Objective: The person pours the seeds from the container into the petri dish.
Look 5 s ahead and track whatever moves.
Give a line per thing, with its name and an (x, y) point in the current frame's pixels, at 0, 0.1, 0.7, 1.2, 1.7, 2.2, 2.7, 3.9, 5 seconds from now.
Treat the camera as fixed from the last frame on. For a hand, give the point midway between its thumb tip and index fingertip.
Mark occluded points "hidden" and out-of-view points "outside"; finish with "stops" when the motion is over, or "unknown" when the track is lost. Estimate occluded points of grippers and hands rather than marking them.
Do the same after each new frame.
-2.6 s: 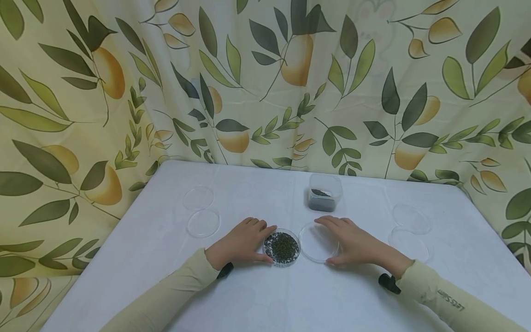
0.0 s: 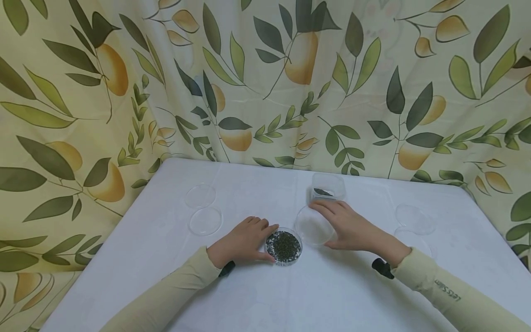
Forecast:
clear round petri dish lid: (314, 227) (314, 227) (311, 225) (309, 226) (300, 232) (289, 239) (283, 243) stops
right hand: (326, 226) (325, 226) (322, 225) (319, 227) (309, 231) (295, 237) (288, 243) (286, 253) (305, 233)

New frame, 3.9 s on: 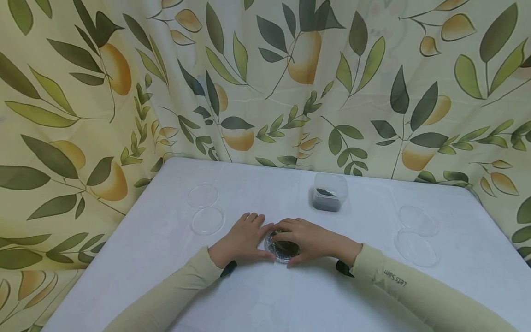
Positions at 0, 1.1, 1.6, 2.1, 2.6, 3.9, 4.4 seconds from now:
left hand: (284, 242) (288, 234) (273, 226) (250, 218) (228, 213) (217, 216) (218, 217)
right hand: (288, 253) (308, 233) (331, 205) (347, 191) (353, 186) (347, 192) (346, 192)

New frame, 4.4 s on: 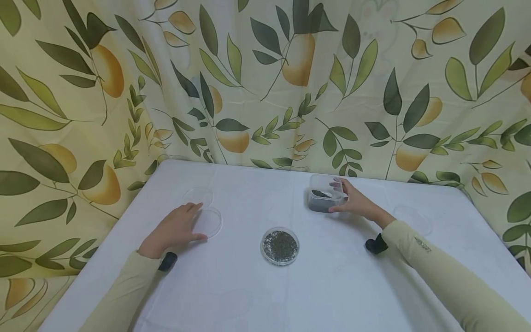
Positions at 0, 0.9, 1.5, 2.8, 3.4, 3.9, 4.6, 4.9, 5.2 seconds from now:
clear square seed container: (324, 194) (327, 193) (325, 193) (306, 190) (293, 189) (278, 186) (258, 185) (252, 186) (246, 186)
clear round petri dish base: (206, 222) (209, 223) (209, 223) (213, 224) (218, 225) stops
left hand: (213, 220) (216, 221) (215, 222) (219, 225) (224, 226) stops
right hand: (341, 193) (342, 192) (341, 192) (323, 190) (311, 188) (294, 185) (273, 183) (268, 182) (262, 182)

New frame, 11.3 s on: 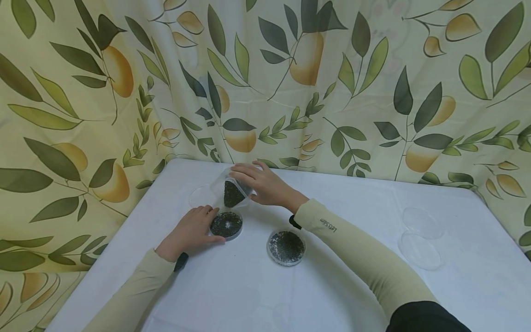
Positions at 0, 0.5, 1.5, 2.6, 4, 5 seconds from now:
clear square seed container: (233, 189) (235, 189) (235, 188) (239, 193) (292, 190) (316, 191)
right hand: (249, 185) (251, 185) (250, 183) (255, 189) (312, 187) (335, 191)

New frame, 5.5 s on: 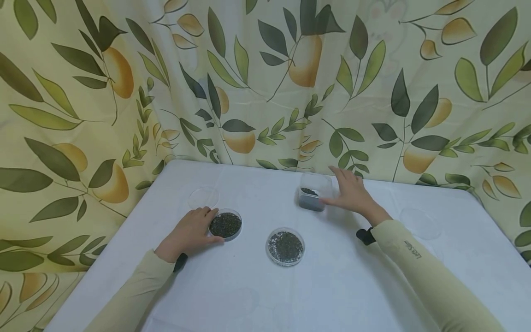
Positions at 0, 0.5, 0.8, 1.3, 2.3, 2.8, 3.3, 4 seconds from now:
left hand: (230, 225) (230, 225) (230, 225) (230, 225) (229, 219) (210, 198) (210, 195) (209, 200)
right hand: (333, 184) (293, 187) (263, 196) (240, 214) (238, 221) stops

